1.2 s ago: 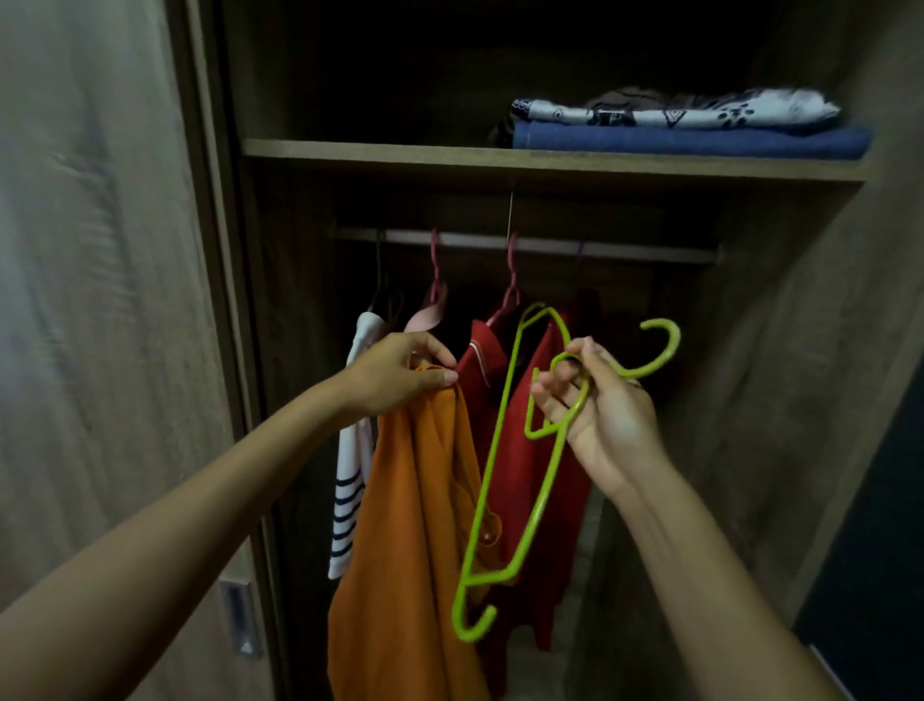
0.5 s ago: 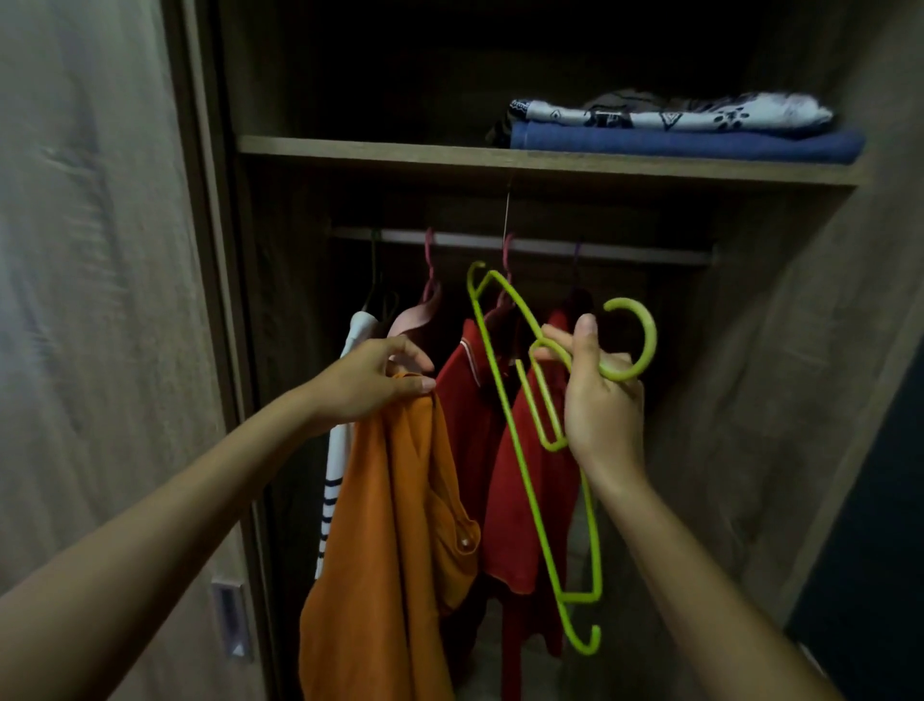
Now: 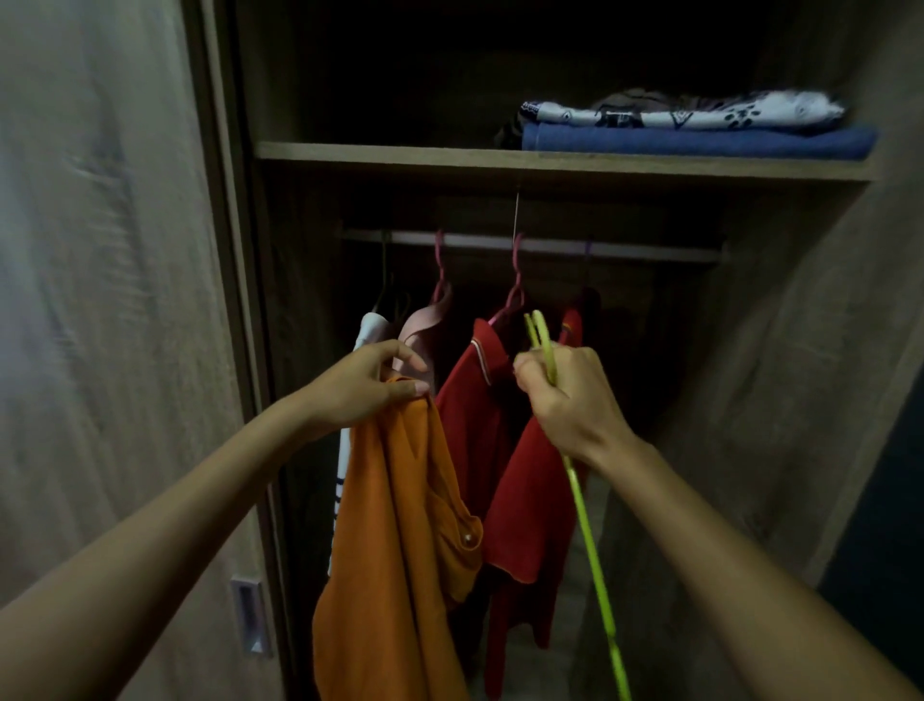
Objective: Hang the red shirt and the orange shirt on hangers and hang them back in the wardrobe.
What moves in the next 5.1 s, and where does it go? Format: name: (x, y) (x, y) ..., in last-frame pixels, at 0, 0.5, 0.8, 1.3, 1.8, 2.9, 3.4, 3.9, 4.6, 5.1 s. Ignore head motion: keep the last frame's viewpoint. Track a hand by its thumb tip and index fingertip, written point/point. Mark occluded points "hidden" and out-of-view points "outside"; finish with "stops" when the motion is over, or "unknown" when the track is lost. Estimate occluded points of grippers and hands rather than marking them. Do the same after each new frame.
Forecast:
lime green plastic hanger: (575, 484) (529, 372) (559, 325) (468, 381) (470, 342) (478, 492) (552, 453) (685, 399) (757, 360) (677, 278)
orange shirt: (397, 556) (367, 564) (368, 560) (391, 558) (387, 584) (471, 623) (513, 611) (626, 583) (805, 462) (738, 406)
red shirt with yellow collar trim: (534, 499) (534, 499) (534, 499) (534, 499) (534, 499) (534, 499) (534, 499) (534, 499) (644, 463) (617, 427)
left hand: (427, 379)/(429, 363) (400, 378)/(402, 360) (410, 381)/(413, 366) (422, 368)/(428, 354) (417, 383)/(421, 367) (433, 398)/(454, 364) (461, 453)/(466, 468) (651, 460)/(644, 472) (691, 328)/(673, 286) (625, 344)/(619, 331)
right hand: (522, 355)/(542, 400) (615, 285)/(591, 343) (648, 317)/(602, 342) (576, 361)/(531, 397) (596, 328)/(545, 364) (458, 396)/(477, 434) (528, 347)/(545, 412) (664, 424)/(668, 406) (753, 425)/(725, 384) (686, 312)/(667, 310)

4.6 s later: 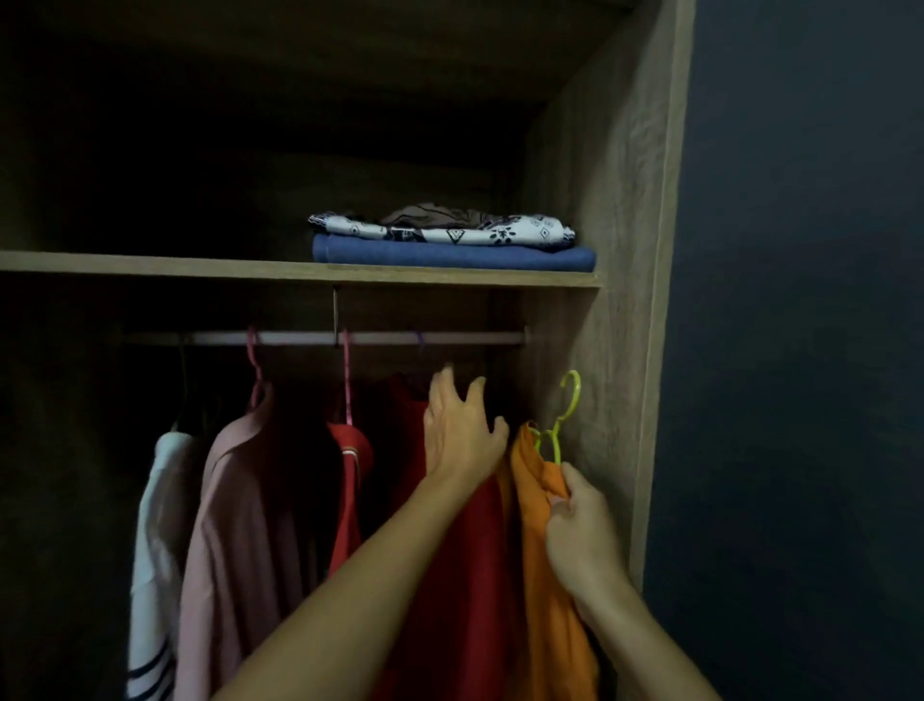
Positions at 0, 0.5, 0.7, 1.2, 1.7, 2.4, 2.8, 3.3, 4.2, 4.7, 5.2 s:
lime green plastic hanger: (554, 437) (490, 362) (480, 364) (477, 377) (477, 377) (477, 377) (477, 377) (477, 377) hidden hidden hidden
orange shirt: (549, 585) (520, 508) (514, 515) (500, 586) hidden hidden hidden hidden hidden hidden hidden
red shirt with yellow collar trim: (462, 571) (446, 524) (414, 538) (404, 581) (371, 593) (371, 593) (371, 593) (371, 593) hidden hidden hidden
wooden sliding wardrobe door: outside outside outside outside outside outside outside outside (154, 567) (352, 532) (375, 540)
left hand: (497, 415)/(480, 375) (449, 433)/(445, 418) (407, 470)/(412, 417) (362, 500)/(388, 424) (267, 532)/(270, 441) outside outside outside (360, 520)/(344, 439) (529, 514)/(510, 434) (545, 512)/(520, 433)
right hand: (554, 505)/(529, 467) (496, 396)/(482, 395) (483, 396)/(477, 393) (501, 465)/(507, 412) (382, 502)/(426, 439) outside outside outside (360, 679)/(400, 615) (500, 650)/(545, 596) (508, 652)/(554, 594)

